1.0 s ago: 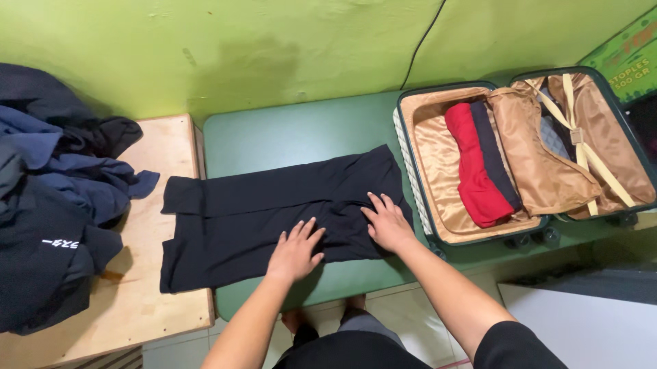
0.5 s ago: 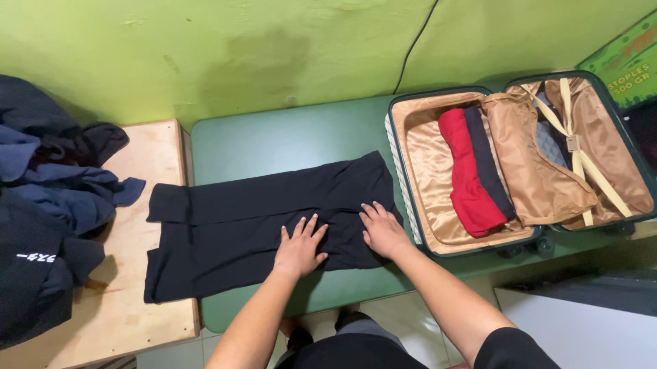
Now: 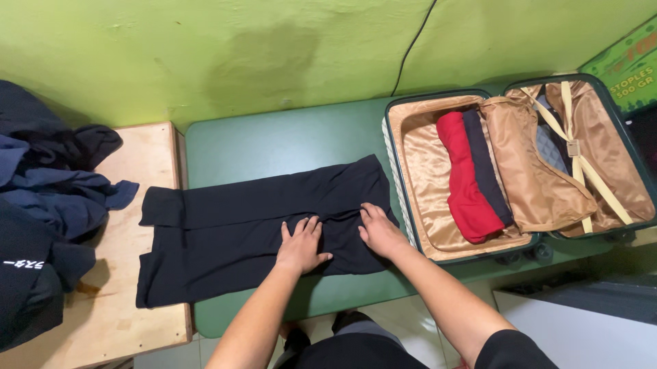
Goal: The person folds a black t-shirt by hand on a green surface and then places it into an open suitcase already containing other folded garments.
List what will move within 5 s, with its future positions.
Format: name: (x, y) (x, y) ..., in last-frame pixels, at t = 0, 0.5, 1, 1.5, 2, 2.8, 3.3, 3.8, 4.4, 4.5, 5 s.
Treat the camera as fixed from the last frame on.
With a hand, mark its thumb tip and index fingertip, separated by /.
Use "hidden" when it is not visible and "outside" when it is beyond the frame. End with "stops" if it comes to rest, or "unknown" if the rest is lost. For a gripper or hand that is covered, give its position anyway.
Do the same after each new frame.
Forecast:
black t-shirt: (267, 230) (267, 228) (266, 230) (268, 225) (268, 225) (268, 225) (268, 225) (271, 219) (278, 215) (278, 215) (274, 222)
left hand: (329, 258)/(318, 223) (335, 245)/(325, 206) (336, 243)/(329, 204) (324, 250)/(319, 214) (276, 262)/(264, 230) (143, 291)/(121, 283) (137, 286)/(118, 275) (147, 284)/(128, 277) (148, 281)/(139, 280) (150, 281)/(140, 281) (159, 282)/(149, 279)
right hand: (360, 228)/(362, 211) (369, 212)/(373, 198) (368, 216)/(373, 197) (358, 234)/(359, 205) (327, 249)/(324, 219) (212, 229)/(203, 214) (169, 208)/(160, 193) (160, 199)/(143, 181) (174, 193)/(168, 186) (173, 192)/(170, 186) (175, 187)/(169, 184)

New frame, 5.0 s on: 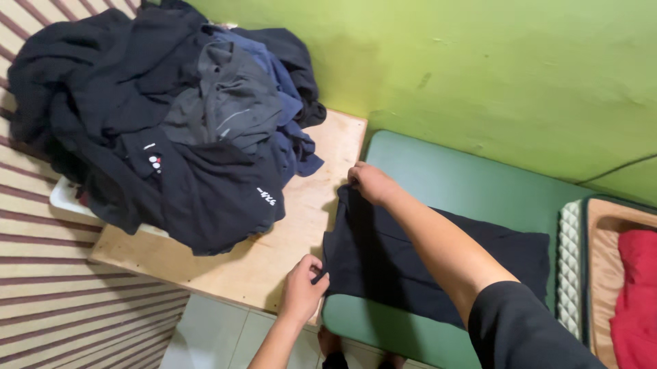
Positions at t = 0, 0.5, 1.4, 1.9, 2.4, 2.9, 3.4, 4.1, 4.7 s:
black t-shirt: (426, 261) (453, 274) (475, 282) (486, 284) (498, 290) (506, 294) stops
left hand: (327, 274)/(318, 266) (374, 294)/(368, 284) (436, 322)/(428, 310) (476, 335)/(471, 321) (519, 352)/(514, 338) outside/(562, 354) outside/(587, 362) outside/(585, 363) outside
right hand: (355, 186)/(352, 182) (401, 192)/(394, 189) (451, 209)/(446, 204) (488, 221)/(478, 211) (524, 233)/(516, 226) (566, 248)/(552, 238) (586, 259)/(571, 250) (571, 261)/(561, 256) (578, 271)/(567, 266)

